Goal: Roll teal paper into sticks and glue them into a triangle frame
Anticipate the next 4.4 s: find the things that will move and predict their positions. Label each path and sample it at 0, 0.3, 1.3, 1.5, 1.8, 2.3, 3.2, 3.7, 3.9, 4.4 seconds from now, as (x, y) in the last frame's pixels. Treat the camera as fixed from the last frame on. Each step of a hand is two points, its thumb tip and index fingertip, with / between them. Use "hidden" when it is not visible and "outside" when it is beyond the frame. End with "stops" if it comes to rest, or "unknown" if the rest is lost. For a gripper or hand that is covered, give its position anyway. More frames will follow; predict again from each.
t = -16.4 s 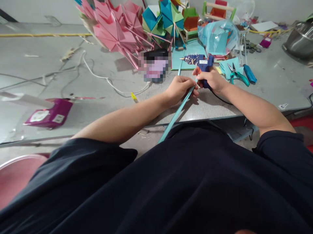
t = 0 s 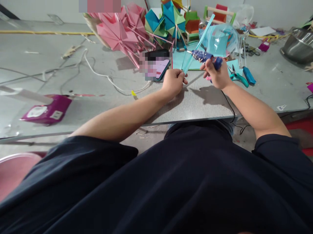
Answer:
folded teal paper strip: (197, 47) (188, 38) (210, 52) (209, 53) (208, 56) (205, 55) (202, 72) (202, 75) (199, 78) (196, 85)
blue hot glue gun: (207, 59) (206, 65) (204, 80) stops
left hand: (183, 74)/(186, 78) (172, 58)/(179, 70) (188, 75)/(195, 81) (190, 76)/(197, 82) (195, 78)/(198, 82) (196, 80)/(196, 82) (196, 79)/(195, 83) (197, 85)/(195, 85) (196, 83)/(193, 83) (197, 84)/(195, 85)

